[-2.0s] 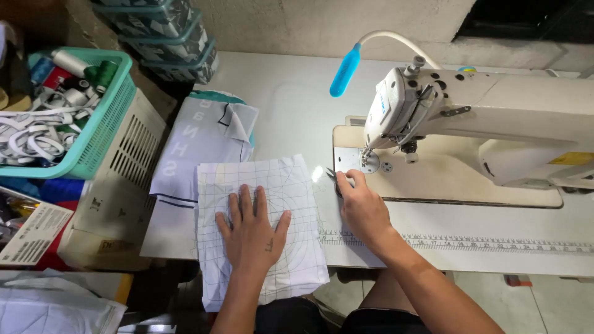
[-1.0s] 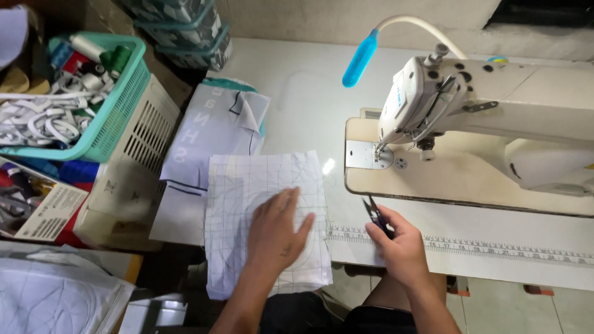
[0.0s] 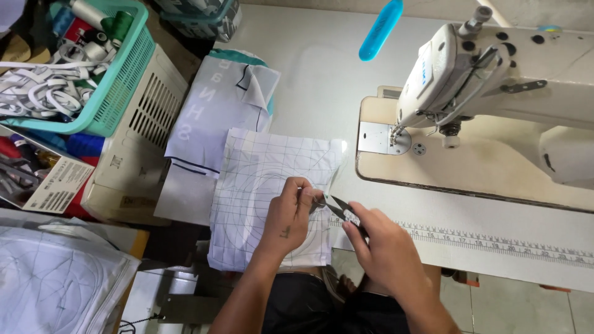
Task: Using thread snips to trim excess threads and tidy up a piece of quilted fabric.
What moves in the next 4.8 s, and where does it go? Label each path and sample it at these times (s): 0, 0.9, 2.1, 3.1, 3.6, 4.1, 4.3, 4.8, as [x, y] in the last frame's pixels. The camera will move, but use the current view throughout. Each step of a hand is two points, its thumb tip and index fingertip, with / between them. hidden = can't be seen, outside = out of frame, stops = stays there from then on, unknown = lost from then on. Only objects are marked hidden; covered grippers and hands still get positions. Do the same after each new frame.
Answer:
dark thread snips: [346, 213] [359, 202] [351, 182] [357, 180] [348, 203] [346, 196] [349, 199] [368, 208]
left hand: [310, 187]/[313, 192] [319, 297]/[320, 305] [330, 172]/[330, 177] [327, 172]/[327, 178] [325, 169]/[327, 176] [324, 168]/[324, 175] [318, 168]/[319, 174] [327, 219]/[321, 222]
right hand: [346, 227]/[349, 206] [361, 211]/[362, 196] [349, 191]/[355, 173] [361, 188]/[360, 179] [350, 211]/[351, 200] [347, 202]/[349, 202] [352, 205]/[354, 199] [364, 214]/[363, 194]

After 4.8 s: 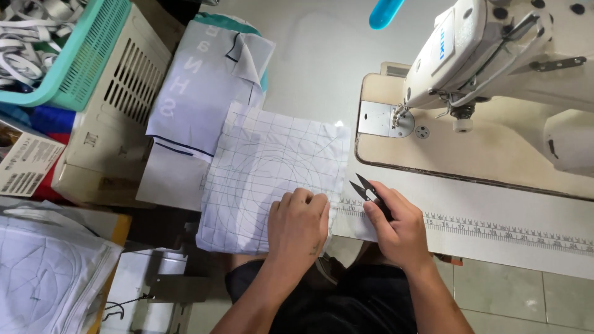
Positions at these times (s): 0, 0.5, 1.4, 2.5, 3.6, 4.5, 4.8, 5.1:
dark thread snips: [371, 196] [369, 201] [365, 229] [353, 259] [383, 258] [420, 245] [458, 262] [400, 242]
white quilted fabric square with green stitching: [277, 181] [278, 183] [284, 180] [287, 182] [293, 184] [322, 195] [347, 238] [323, 249]
left hand: [327, 206]/[320, 208] [330, 208]/[329, 206] [330, 234]/[329, 233] [333, 232]/[330, 222] [339, 227]/[339, 228] [346, 273]/[328, 236] [331, 264]/[339, 250] [279, 177]/[279, 156]
right hand: [367, 201]/[367, 181] [365, 206]/[365, 185] [366, 241]/[363, 216] [358, 251]/[336, 255] [369, 262]/[369, 261] [392, 239]/[391, 240] [421, 249]/[422, 232] [384, 234]/[387, 217]

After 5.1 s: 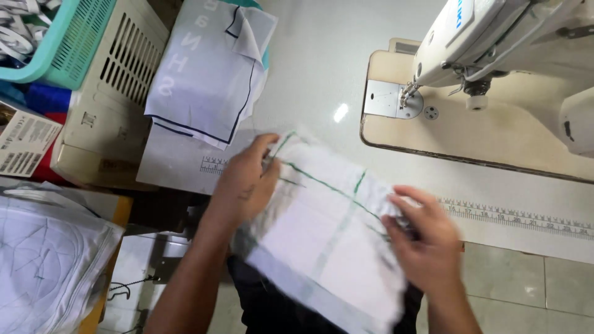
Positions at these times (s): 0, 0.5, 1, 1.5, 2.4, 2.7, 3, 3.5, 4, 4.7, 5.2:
dark thread snips: [404, 225] [373, 219] [361, 217] [361, 216] [363, 212] [344, 164] [334, 152] [339, 155] [342, 186] [363, 171] [394, 166]
white quilted fabric square with green stitching: [325, 232] [312, 198] [306, 193] [313, 193] [312, 192] [317, 195] [317, 196] [318, 196] [309, 194] [327, 196] [343, 191]
left hand: [280, 159]/[280, 138] [327, 194]/[315, 155] [330, 178]/[333, 176] [313, 146]/[318, 147] [312, 141]/[317, 142] [316, 140]/[318, 133] [314, 140]/[314, 126] [310, 137]/[310, 122] [256, 121]/[251, 105] [281, 142]/[279, 142] [293, 172]/[276, 133]
right hand: [387, 218]/[390, 200] [376, 226]/[370, 206] [360, 225]/[358, 203] [358, 225]/[358, 203] [352, 219]/[357, 199] [339, 170]/[346, 161] [332, 157]/[339, 151] [337, 157]/[342, 155] [333, 191]/[344, 178] [351, 176]/[367, 162] [380, 168]/[389, 154]

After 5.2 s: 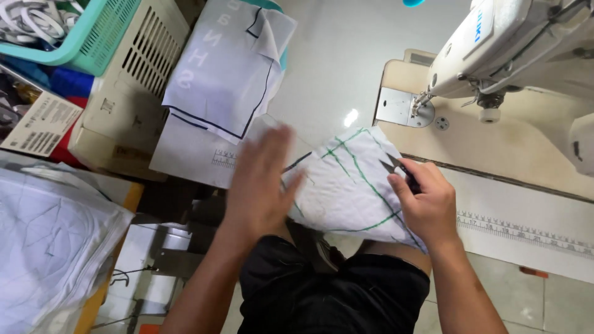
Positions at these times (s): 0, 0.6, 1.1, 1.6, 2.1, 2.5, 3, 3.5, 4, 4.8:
dark thread snips: [402, 173] [374, 211] [408, 205] [404, 190] [351, 178] [338, 173] [347, 176] stops
white quilted fabric square with green stitching: [351, 193] [346, 175] [371, 164] stops
left hand: [304, 170]/[291, 132] [301, 155]/[302, 131] [327, 182]/[319, 168] [324, 170]/[317, 153] [323, 168]/[322, 164] [320, 166]/[318, 164] [290, 162]/[292, 167] [300, 168]/[298, 169] [299, 174]/[294, 176] [305, 183]/[295, 183]
right hand: [389, 174]/[398, 160] [361, 216]/[373, 199] [385, 208]/[398, 191] [390, 201]/[400, 173] [345, 186]/[349, 171] [343, 181]/[341, 168] [346, 182]/[343, 172] [347, 182]/[343, 171] stops

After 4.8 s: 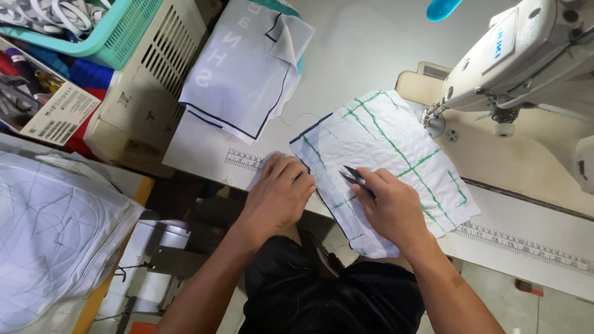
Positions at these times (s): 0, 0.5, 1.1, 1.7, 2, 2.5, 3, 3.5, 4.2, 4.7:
dark thread snips: [359, 181] [323, 189] [325, 191] [322, 191] [321, 169] [314, 156] [324, 162] [328, 162] [344, 179] [336, 242]
left hand: [318, 187]/[307, 186] [313, 184]/[304, 184] [311, 182]/[306, 180] [311, 180]/[305, 179] [304, 173]/[302, 176] [299, 170]/[300, 173] [309, 169]/[299, 159] [315, 185]/[305, 161] [318, 193]/[314, 192] [302, 198]/[304, 197]
right hand: [357, 186]/[357, 173] [329, 200]/[327, 188] [330, 199]/[328, 188] [326, 196]/[324, 188] [323, 179]/[325, 165] [318, 163]/[316, 153] [323, 168]/[324, 158] [324, 168]/[328, 154] [349, 183]/[340, 189] [338, 228]/[319, 239]

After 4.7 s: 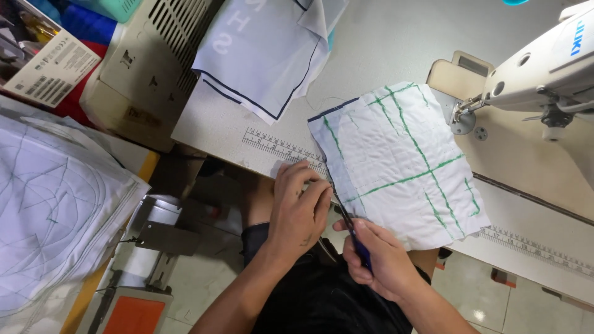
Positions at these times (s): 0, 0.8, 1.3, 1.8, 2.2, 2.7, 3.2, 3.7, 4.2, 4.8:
dark thread snips: [354, 235] [346, 225] [347, 228] [344, 231] [343, 227] [340, 223] [338, 220] [337, 220] [342, 228] [332, 211]
left hand: [327, 188]/[328, 186] [324, 191]/[323, 190] [322, 190]/[320, 192] [324, 189]/[320, 196] [323, 191]/[320, 197] [321, 194]/[318, 201] [321, 198]/[320, 202] [318, 198]/[319, 204] [316, 203]/[314, 206] [310, 197]/[311, 197]
right hand: [357, 221]/[335, 229] [348, 212]/[333, 227] [349, 216]/[331, 227] [348, 217]/[328, 228] [345, 214]/[331, 229] [343, 210]/[327, 224] [340, 209]/[331, 227] [339, 206]/[325, 221] [348, 213]/[327, 227] [332, 189]/[319, 212]

